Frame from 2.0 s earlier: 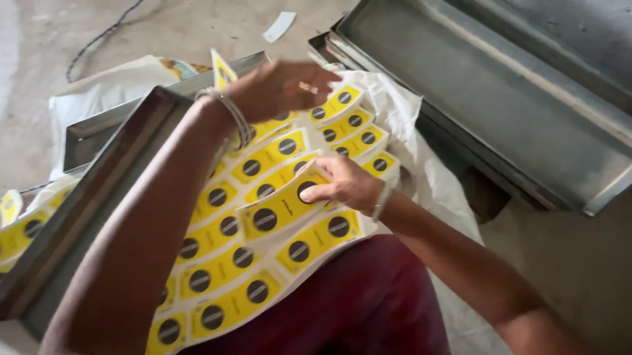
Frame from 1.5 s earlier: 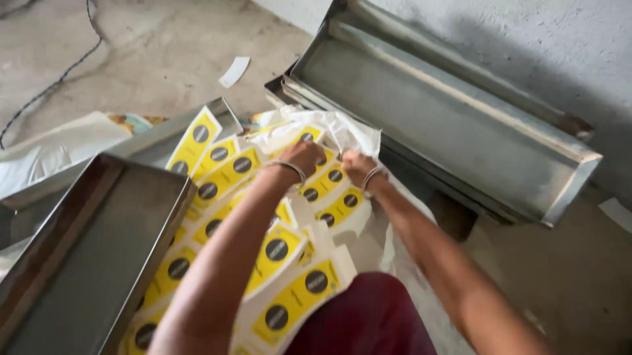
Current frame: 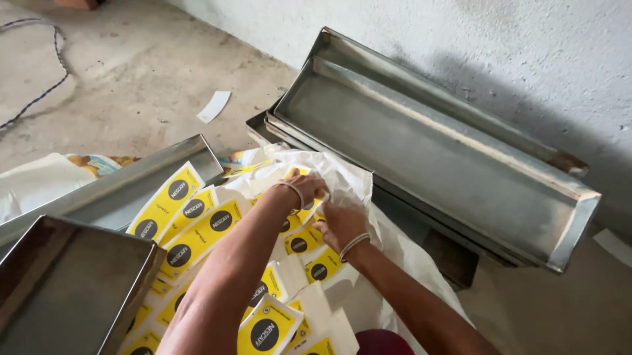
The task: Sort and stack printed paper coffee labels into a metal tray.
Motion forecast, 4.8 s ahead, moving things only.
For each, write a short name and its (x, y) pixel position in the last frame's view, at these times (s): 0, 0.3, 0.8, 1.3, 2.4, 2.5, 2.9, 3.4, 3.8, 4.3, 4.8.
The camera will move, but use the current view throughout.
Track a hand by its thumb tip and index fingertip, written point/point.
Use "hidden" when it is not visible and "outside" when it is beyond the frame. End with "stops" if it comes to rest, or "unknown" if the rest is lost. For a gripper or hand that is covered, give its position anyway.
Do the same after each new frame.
thick stack of yellow coffee labels: (296, 195) (296, 187) (295, 190) (290, 185) (390, 269) (392, 330) outside outside outside outside outside
left hand: (318, 193)/(325, 193) (310, 195)/(322, 185) (312, 201)/(327, 185) (308, 196)/(321, 184) (357, 180)/(352, 163) (367, 187)/(362, 175) (352, 316)/(360, 311) (236, 300)/(230, 312) (238, 341)/(240, 332) (190, 331)/(235, 326) outside
right hand: (313, 227)/(328, 216) (314, 217)/(318, 198) (317, 227)/(328, 212) (309, 209)/(315, 194) (423, 238)/(433, 183) (382, 231)/(396, 157) outside/(384, 280) outside/(269, 325) outside/(272, 326) outside/(243, 326) outside

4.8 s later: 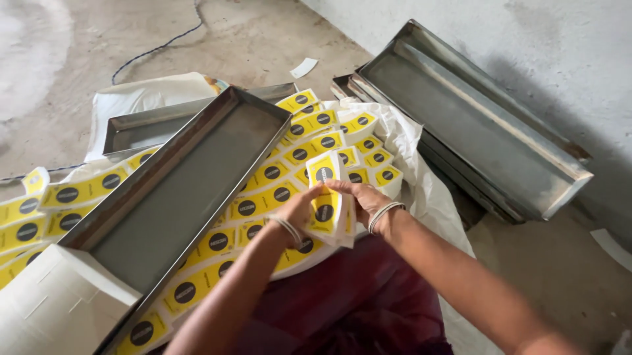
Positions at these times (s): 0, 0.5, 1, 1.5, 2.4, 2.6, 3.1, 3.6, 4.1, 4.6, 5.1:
thick stack of yellow coffee labels: (326, 195) (282, 208) (291, 212) (282, 213) (296, 219) (297, 223) (240, 193) (129, 268) (126, 277) (137, 260) (133, 260)
left hand: (320, 182)/(332, 193) (271, 217)/(238, 174) (238, 241)/(233, 211) (250, 240)/(203, 208) (257, 236)/(227, 204) (239, 241)/(229, 206) outside outside/(34, 344) (158, 326)/(132, 294) (169, 313)/(148, 279) (144, 278)/(112, 243)
right hand: (330, 183)/(328, 186) (307, 236)/(280, 177) (322, 253)/(291, 183) (308, 213)/(251, 191) (330, 239)/(289, 187) (327, 241)/(286, 192) (242, 222)/(240, 168) (104, 270)/(122, 209) (177, 294)/(153, 253) (183, 244)/(170, 221) (182, 272)/(154, 244)

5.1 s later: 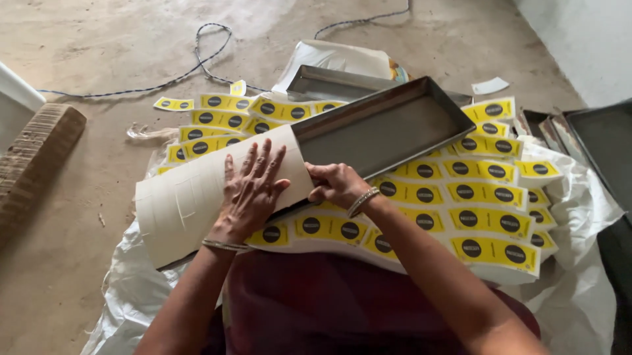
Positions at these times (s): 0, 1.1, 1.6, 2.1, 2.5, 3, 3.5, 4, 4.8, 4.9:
small stack of yellow coffee labels: hidden (556, 247) (556, 247) (556, 247) (556, 247) (556, 247) (556, 247) (556, 247) (536, 247) (534, 264)
left hand: (291, 182)/(286, 145) (576, 223)/(573, 227) (551, 236)/(562, 237) (551, 234)/(553, 235) (555, 233)/(553, 240) (538, 239)/(539, 243) (552, 242)/(556, 245) (554, 239)/(547, 238) (550, 244)/(543, 238) (553, 245)/(549, 238)
right hand: (311, 195)/(303, 163) (533, 245)/(551, 245) (536, 234)/(544, 227) (531, 244)/(545, 244) (539, 243)/(548, 250) (537, 242)/(536, 234) (531, 248)/(539, 249) (536, 255)/(538, 256) (530, 256)/(544, 253) (539, 258)/(553, 253)

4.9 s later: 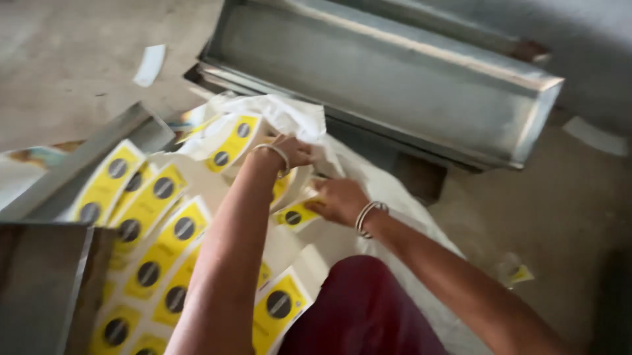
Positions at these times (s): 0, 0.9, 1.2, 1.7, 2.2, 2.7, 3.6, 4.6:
small stack of yellow coffee labels: (306, 211) (186, 318) (205, 311) stops
thick stack of yellow coffee labels: hidden (224, 192) (224, 192) (224, 192) (228, 172) (220, 177) (271, 330) hidden
left hand: (309, 162)/(304, 154) outside/(52, 265) (178, 207)/(186, 193) (255, 155)/(262, 150) (258, 155)/(267, 146) (268, 152)/(275, 149) (338, 186)/(331, 165) outside
right hand: (303, 206)/(308, 184) (183, 325)/(173, 277) (231, 189)/(233, 183) (266, 171)/(274, 150) (260, 178)/(267, 157) (262, 183)/(272, 172) (357, 183)/(372, 162) outside

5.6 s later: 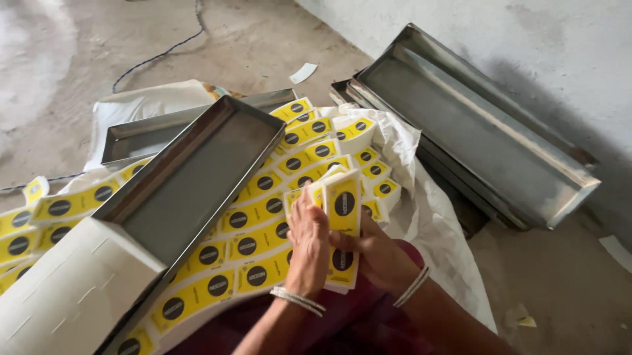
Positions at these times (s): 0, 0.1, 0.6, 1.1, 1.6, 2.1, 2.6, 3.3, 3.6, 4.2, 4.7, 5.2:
thick stack of yellow coffee labels: (338, 229) (349, 214) (320, 202) (322, 199) (290, 195) (291, 215) (305, 203) (292, 209) (283, 212) (286, 229) (284, 225) (280, 223)
left hand: (312, 204)/(316, 185) (315, 192)/(310, 165) (316, 166)/(311, 187) (311, 165)/(316, 189) (213, 220)/(248, 200) (238, 222)/(251, 200) (314, 246)/(267, 176) (290, 252)/(250, 185) (293, 244)/(232, 176) (224, 250)/(238, 217) (194, 281)/(180, 243) (197, 281)/(155, 240)
right hand: (333, 231)/(328, 201) (350, 213)/(338, 195) (330, 191)/(321, 188) (319, 186)/(321, 184) (297, 225)/(293, 157) (330, 243)/(285, 183) (328, 223)/(282, 165) (321, 232)/(297, 180) (301, 248)/(285, 183) (322, 251)/(278, 196) (309, 238)/(278, 193) (308, 217)/(263, 195)

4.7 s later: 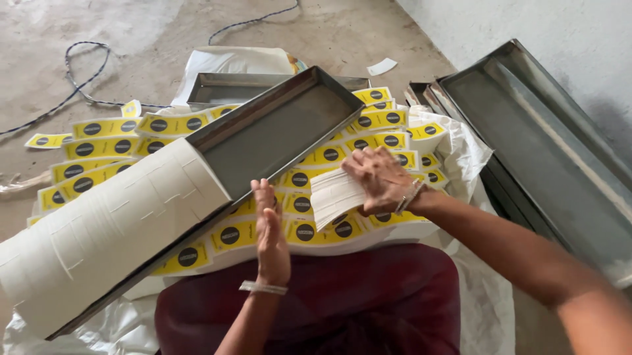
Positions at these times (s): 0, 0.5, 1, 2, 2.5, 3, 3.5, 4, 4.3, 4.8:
thick stack of yellow coffee labels: (341, 195) (338, 193) (357, 181) (344, 182) (326, 195) (310, 145) (246, 166) (236, 165) stops
left hand: (265, 212)/(253, 181) (273, 209)/(242, 168) (352, 216)/(326, 149) (352, 213)/(299, 132) (306, 225)/(263, 158) (224, 246)/(217, 220) (194, 208)/(195, 190) (232, 211)/(230, 176) (241, 214)/(253, 181) (247, 203)/(260, 178)
right hand: (361, 213)/(344, 165) (367, 194)/(331, 163) (371, 200)/(367, 144) (348, 218)/(348, 162) (355, 221)/(339, 174) (305, 175)/(315, 135) (229, 138)/(258, 119) (261, 152)/(250, 150) (267, 199)/(251, 155) (260, 199)/(257, 155)

